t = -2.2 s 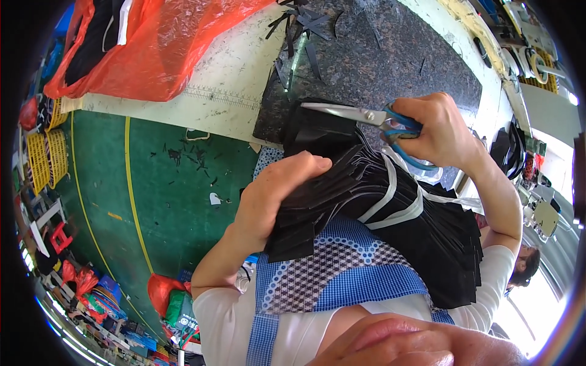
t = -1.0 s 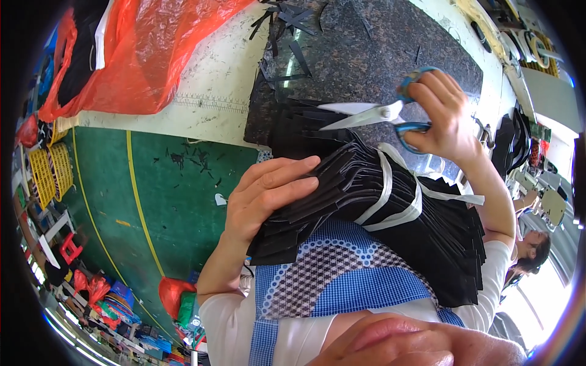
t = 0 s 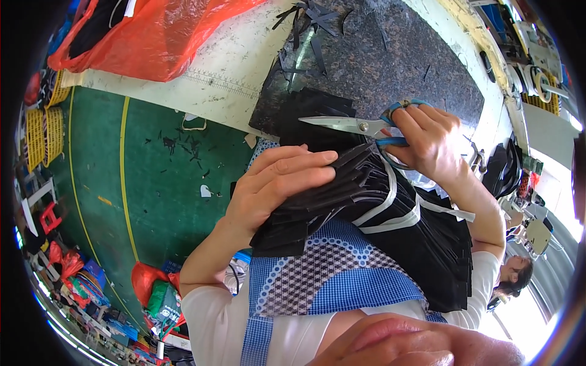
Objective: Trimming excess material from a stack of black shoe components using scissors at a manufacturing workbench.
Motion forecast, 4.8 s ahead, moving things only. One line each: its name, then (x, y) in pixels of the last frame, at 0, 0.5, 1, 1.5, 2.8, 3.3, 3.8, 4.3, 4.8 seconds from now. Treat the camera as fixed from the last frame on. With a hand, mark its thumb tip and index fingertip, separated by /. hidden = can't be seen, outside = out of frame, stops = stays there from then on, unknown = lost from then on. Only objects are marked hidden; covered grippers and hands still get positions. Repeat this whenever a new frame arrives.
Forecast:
blue-handled scissors: (365, 127) (388, 133) (376, 127) (359, 120) (363, 123) (384, 124) (361, 119) (376, 108) (377, 123)
left hand: (321, 201)/(332, 168) (305, 193)/(328, 165) (307, 198)/(322, 163) (306, 191)/(325, 163) (310, 193)/(327, 164) (289, 181)/(308, 159) (302, 193)/(318, 162) (296, 193)/(322, 159) (303, 187)/(307, 153)
right hand: (390, 142)/(401, 122) (409, 149)/(411, 123) (402, 139)/(402, 112) (384, 132)/(392, 108) (386, 140)/(391, 114) (402, 142)/(405, 124) (390, 132)/(392, 105) (391, 129)/(399, 114) (403, 141)/(404, 112)

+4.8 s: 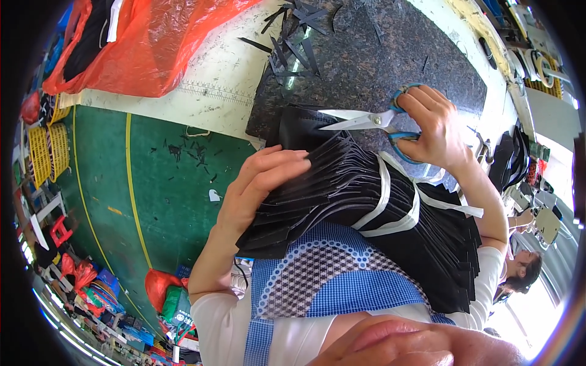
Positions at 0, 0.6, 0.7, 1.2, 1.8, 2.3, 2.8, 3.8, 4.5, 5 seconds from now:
blue-handled scissors: (377, 120) (352, 112) (344, 108) (395, 116) (358, 117) (375, 116) (361, 117) (376, 103) (382, 119) (358, 116)
left hand: (301, 192)/(302, 159) (297, 191)/(320, 156) (295, 194)/(314, 160) (307, 207)/(309, 170) (302, 201)/(315, 174) (296, 199)/(310, 174) (303, 195)/(311, 170) (296, 184)/(300, 159) (301, 174)/(297, 159) (302, 185)/(300, 166)
right hand: (405, 137)/(404, 107) (383, 121)/(381, 93) (376, 116)/(375, 91) (402, 129)/(410, 114) (386, 126)/(380, 96) (406, 128)/(399, 98) (393, 133)/(392, 107) (386, 128)/(392, 105) (402, 137)/(399, 110) (389, 132)/(389, 107)

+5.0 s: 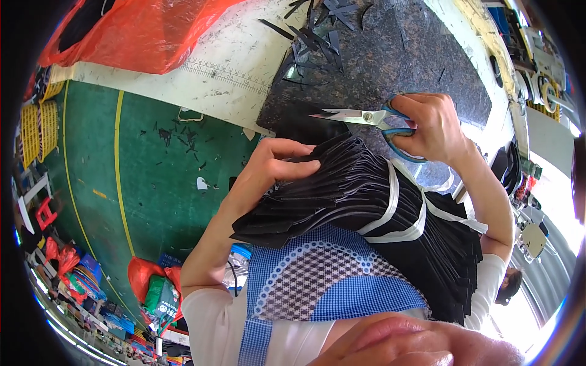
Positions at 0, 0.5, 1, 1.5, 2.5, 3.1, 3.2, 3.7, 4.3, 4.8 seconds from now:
blue-handled scissors: (369, 117) (376, 93) (381, 125) (366, 122) (355, 118) (443, 118) (452, 159) (477, 104) (469, 148) (438, 133)
tied bundle of black shoe components: (385, 201) (385, 201) (385, 202) (379, 204) (381, 201) (382, 197) (380, 195) (333, 119) (342, 103) (338, 105)
left hand: (310, 184)/(311, 165) (303, 195)/(316, 162) (297, 187)/(316, 166) (303, 200)/(300, 173) (311, 203)/(313, 171) (295, 186)/(301, 152) (288, 186)/(296, 153) (152, 102)/(121, 69) (399, 136)/(429, 91) (387, 132)/(417, 102)
right hand: (399, 136)/(402, 112) (378, 134)/(370, 118) (408, 141)/(406, 113) (396, 136)/(392, 106) (386, 126)/(381, 99) (441, 142)/(433, 136) (463, 183)/(441, 176) (434, 176)/(444, 102) (454, 159)/(469, 155) (442, 144)/(464, 136)

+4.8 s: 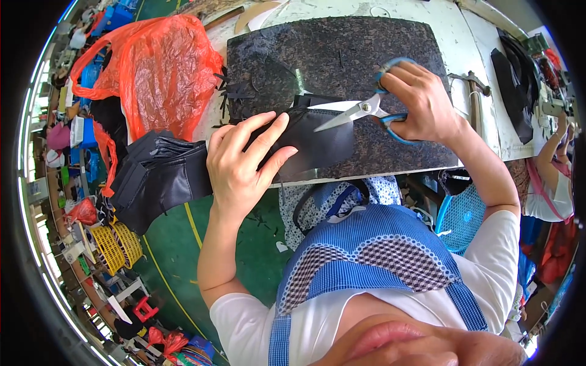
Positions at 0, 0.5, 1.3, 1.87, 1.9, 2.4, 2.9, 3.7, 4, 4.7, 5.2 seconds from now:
blue-handled scissors: (366, 108) (382, 102) (362, 117) (392, 107) (393, 108) (372, 116) (369, 118) (379, 97) (372, 115) (383, 117) (366, 129)
left hand: (293, 149)/(286, 118) (288, 148)/(286, 130) (287, 150)/(283, 142) (290, 148)/(289, 121) (291, 146)/(289, 120) (278, 151)/(283, 140) (282, 151)/(286, 141) (280, 152)/(282, 144) (285, 160)/(284, 132) (280, 167)/(281, 142) (266, 172)/(277, 149)
right hand: (383, 111)/(390, 88) (385, 123)/(400, 98) (375, 132)/(389, 115) (390, 132)/(408, 118) (390, 132)/(408, 118) (395, 129)/(396, 99) (387, 133)/(395, 113) (374, 126)/(395, 113) (390, 129)/(397, 99) (385, 139)/(397, 110) (386, 137)/(385, 107)

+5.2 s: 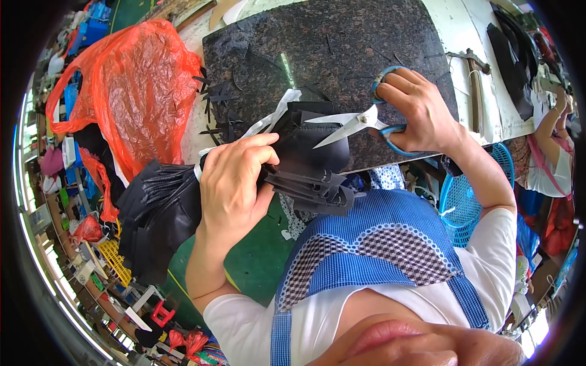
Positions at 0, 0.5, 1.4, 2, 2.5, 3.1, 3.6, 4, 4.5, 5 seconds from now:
blue-handled scissors: (363, 120) (360, 109) (373, 110) (375, 119) (367, 131) (363, 129) (355, 126) (364, 125) (362, 80) (325, 66)
left hand: (262, 179)/(271, 158) (265, 173)/(267, 151) (268, 176)/(274, 151) (275, 173)/(280, 146) (279, 189)/(277, 153) (277, 189)/(274, 155) (281, 186)/(276, 156) (282, 191)/(276, 157) (266, 178)/(245, 150) (262, 193)/(252, 143)
right hand: (385, 126)/(383, 96) (371, 135)/(386, 112) (378, 142)/(393, 116) (393, 129)/(401, 102) (391, 142)/(388, 110) (379, 154)/(392, 127) (376, 132)/(376, 101) (376, 147)/(390, 118) (342, 131)/(350, 109) (313, 125)/(318, 107)

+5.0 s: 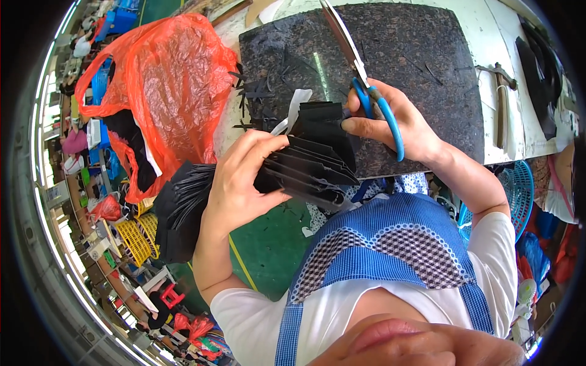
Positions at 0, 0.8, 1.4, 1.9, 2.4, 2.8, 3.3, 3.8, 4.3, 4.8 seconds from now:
blue-handled scissors: (361, 73) (392, 111) (374, 120) (392, 117) (390, 116) (387, 117) (387, 124) (383, 130) (374, 131) (384, 125)
left hand: (291, 189)/(286, 140) (296, 196)/(301, 156) (299, 192)/(302, 153) (301, 195)/(297, 146) (299, 193)/(301, 152) (300, 197)/(304, 154) (296, 199)/(289, 158) stops
right hand: (346, 129)/(352, 112) (418, 121)/(411, 87) (391, 135)/(400, 101) (406, 139)/(415, 104) (413, 134)/(422, 103) (404, 143)/(418, 116) (410, 134)/(407, 98) (405, 152)/(414, 122) (391, 146)/(403, 114) (402, 143)/(407, 107)

